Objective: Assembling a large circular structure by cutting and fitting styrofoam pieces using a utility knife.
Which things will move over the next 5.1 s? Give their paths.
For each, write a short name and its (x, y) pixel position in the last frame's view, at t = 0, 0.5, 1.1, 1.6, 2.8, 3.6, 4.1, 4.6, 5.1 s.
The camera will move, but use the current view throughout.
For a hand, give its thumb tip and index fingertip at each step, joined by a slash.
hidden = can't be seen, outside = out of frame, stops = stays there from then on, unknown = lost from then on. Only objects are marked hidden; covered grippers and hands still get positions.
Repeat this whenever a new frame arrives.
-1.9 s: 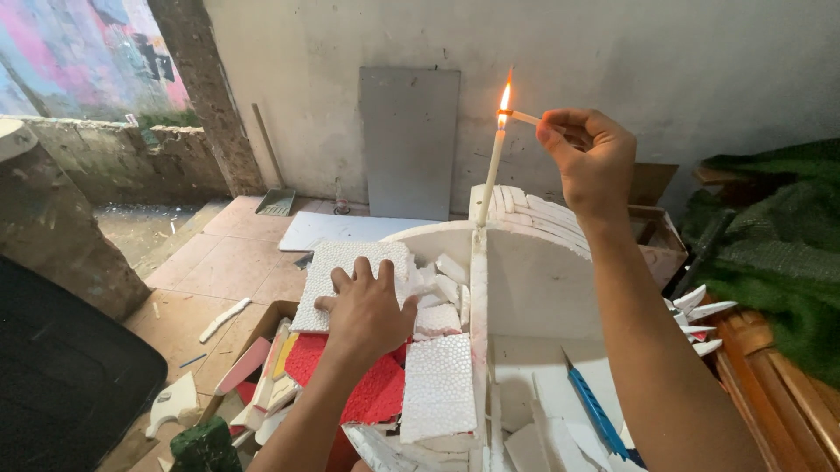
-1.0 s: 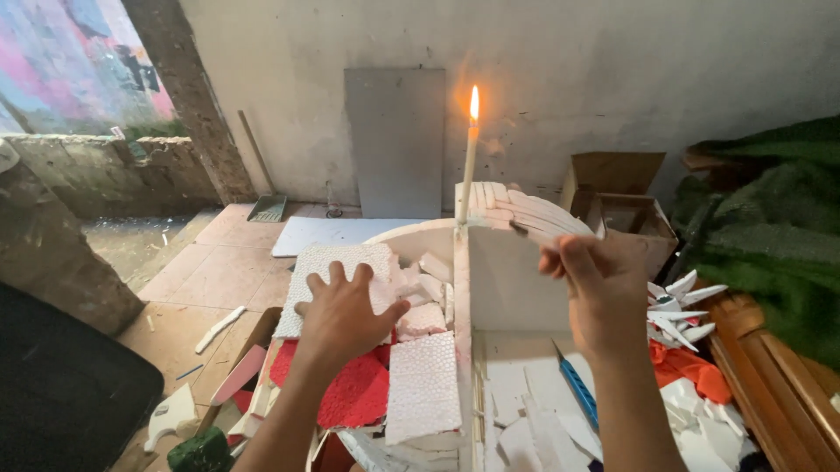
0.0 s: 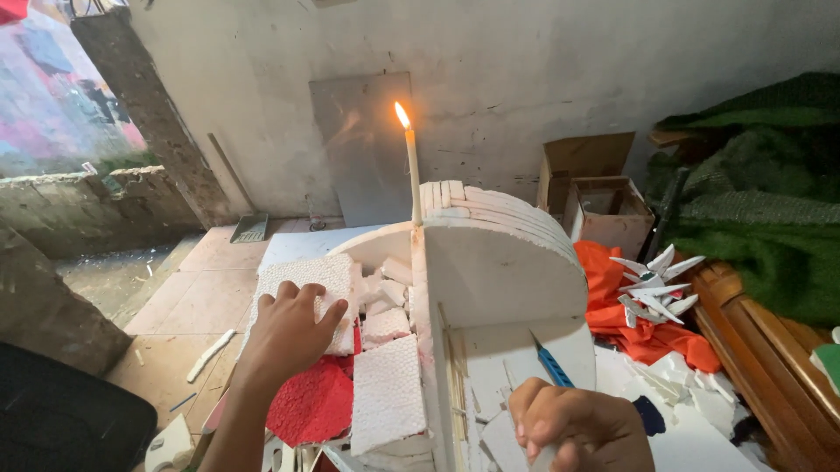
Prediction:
translucent glue stick: (542, 458) (433, 316) (374, 260) (372, 262) hidden hidden hidden hidden hidden
left hand: (339, 303)/(320, 298) (364, 317)/(321, 290) (353, 312)/(310, 288) (350, 309)/(311, 281) (354, 310)/(317, 284) (356, 309)/(325, 289) stops
right hand: (561, 441)/(540, 441) (453, 329)/(454, 315) (392, 261)/(382, 249) (381, 258)/(373, 249) (373, 276)/(373, 274) (373, 289)/(375, 290) (369, 276)/(367, 271) (364, 312)/(361, 306) (367, 331)/(364, 327)

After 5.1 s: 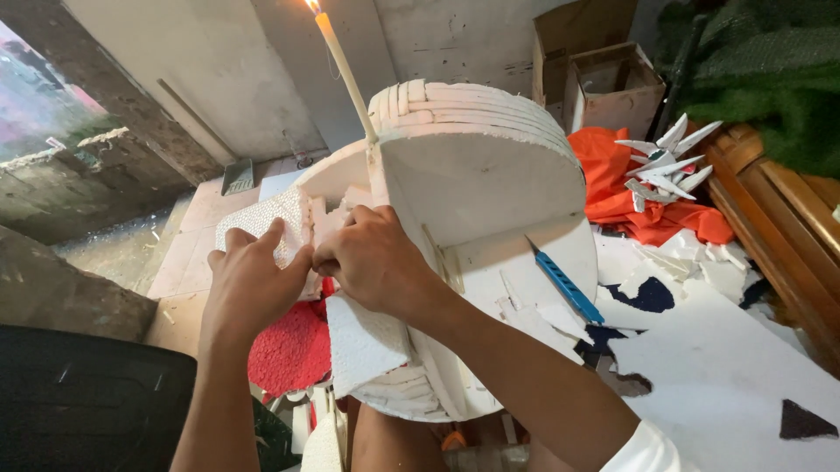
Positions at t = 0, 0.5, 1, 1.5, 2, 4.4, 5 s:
translucent glue stick: hidden hidden hidden (373, 228) (477, 255) hidden hidden
left hand: (313, 248)/(278, 231) (317, 249)/(281, 229) (314, 255)/(280, 231) (304, 253)/(280, 224) (300, 250)/(297, 213) (327, 271)/(292, 206) (298, 257)/(279, 203)
right hand: (323, 268)/(320, 264) (326, 272)/(328, 272) (344, 250)/(340, 249) (402, 233)/(394, 218) (515, 269)/(517, 250) unknown

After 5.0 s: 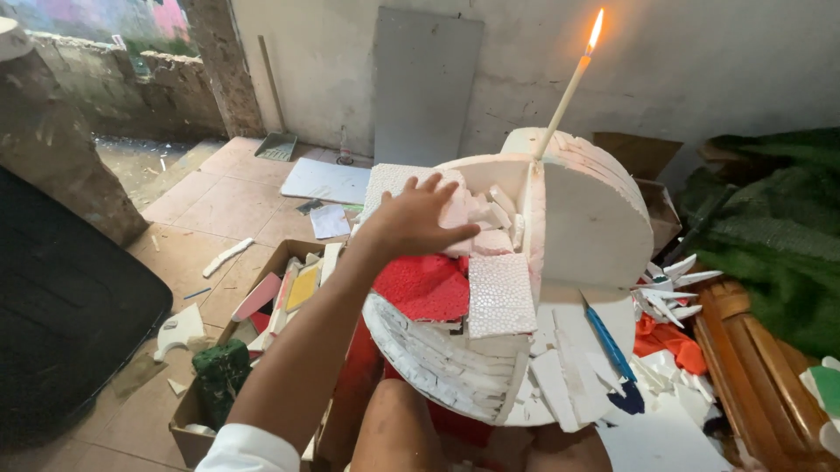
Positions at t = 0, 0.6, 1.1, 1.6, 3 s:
translucent glue stick: hidden hidden hidden (673, 454) (699, 440)
left hand: (479, 228)/(452, 185) (215, 460)/(233, 453) (287, 426)/(298, 440) (540, 447)/(547, 460) outside/(532, 464)

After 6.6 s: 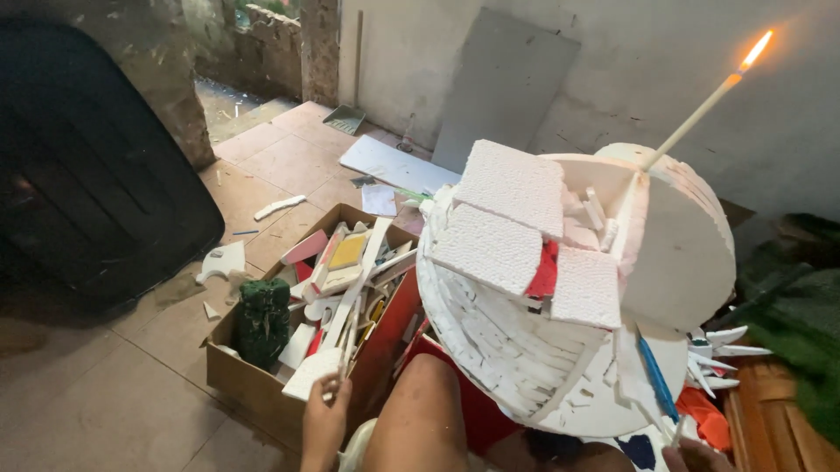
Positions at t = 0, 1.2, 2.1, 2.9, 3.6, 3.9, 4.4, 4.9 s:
blue utility knife: (655, 374) (655, 374) (661, 377) (696, 372) (588, 334) (493, 269) (478, 256) (476, 249)
left hand: (345, 384)/(339, 378) (357, 398)/(358, 394) (344, 368)/(350, 362) (363, 281)/(369, 262) (496, 234)/(490, 162) (492, 236)/(486, 163) stops
right hand: (661, 443)/(672, 433) (612, 357)/(617, 345) (669, 405)/(682, 400) (698, 398)/(696, 389) (618, 363)/(600, 347) (526, 304)/(503, 254) (505, 275)/(486, 249) (500, 264)/(482, 244)

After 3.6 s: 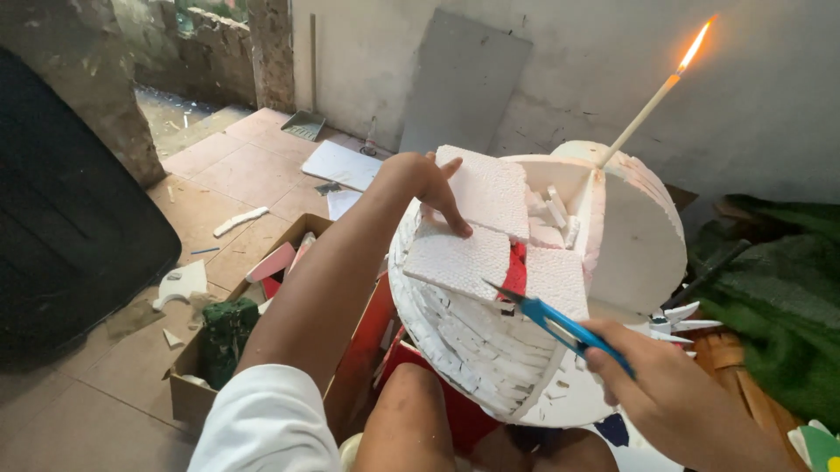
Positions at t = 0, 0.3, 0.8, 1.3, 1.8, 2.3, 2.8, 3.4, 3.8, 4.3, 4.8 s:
blue utility knife: (564, 328) (472, 273) (456, 262) (455, 256) (460, 263) (473, 274) (492, 287) (516, 302) (525, 311) (547, 329) (675, 354)
right hand: (595, 353)/(576, 339) (505, 305)/(478, 257) (483, 278)/(462, 252) (477, 267)/(457, 247) (486, 275)/(460, 251) (501, 291)/(470, 258) (530, 307)/(491, 269) (555, 335)/(517, 291) (569, 351)/(530, 307) (597, 377)/(555, 329) (674, 371)/(673, 342)

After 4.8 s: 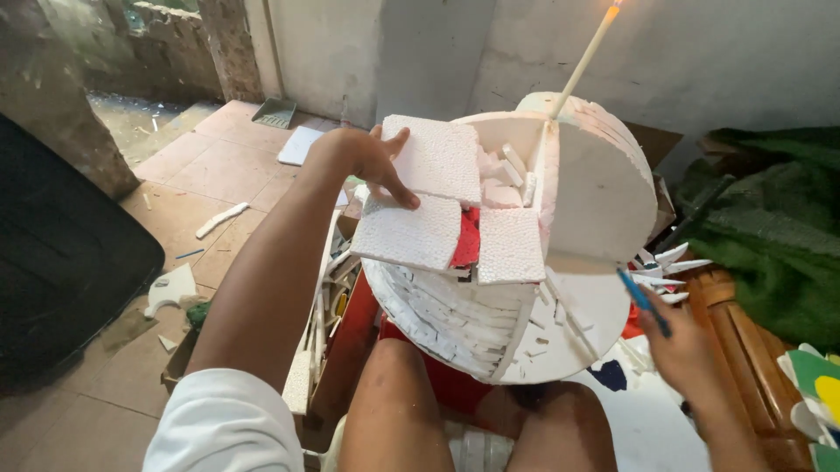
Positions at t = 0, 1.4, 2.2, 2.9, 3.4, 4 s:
blue utility knife: (642, 300) (600, 315) stops
left hand: (417, 207)/(407, 135) (420, 202)/(393, 129) (384, 243)/(401, 257) (391, 241)/(393, 256) (387, 246)/(390, 252) (384, 248)/(386, 253)
right hand: (642, 316)/(642, 288) (430, 235)/(414, 213) (411, 286)/(408, 218) (413, 285)/(409, 217) (414, 286)/(409, 217) (403, 282)/(397, 228)

